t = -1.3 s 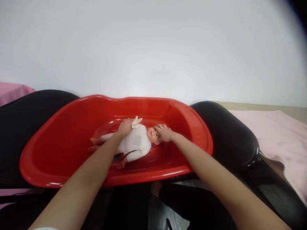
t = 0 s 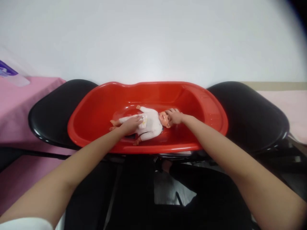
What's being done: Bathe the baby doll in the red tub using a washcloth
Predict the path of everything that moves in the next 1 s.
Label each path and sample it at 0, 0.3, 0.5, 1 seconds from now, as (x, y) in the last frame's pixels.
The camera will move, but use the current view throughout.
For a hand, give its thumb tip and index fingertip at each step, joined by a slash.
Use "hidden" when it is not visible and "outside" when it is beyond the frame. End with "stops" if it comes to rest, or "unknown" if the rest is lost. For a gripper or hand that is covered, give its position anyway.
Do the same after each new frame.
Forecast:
small pale washcloth: (143, 121) (139, 120) (130, 119) (131, 118)
left hand: (141, 122)/(143, 119) (137, 122)/(140, 117) (133, 122)/(130, 118) (131, 120)/(128, 119)

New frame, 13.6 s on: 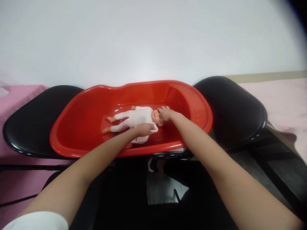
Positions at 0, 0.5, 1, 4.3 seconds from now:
small pale washcloth: (153, 128) (137, 137) hidden (141, 129)
left hand: (153, 132)/(155, 131) (147, 128)/(148, 128) unknown

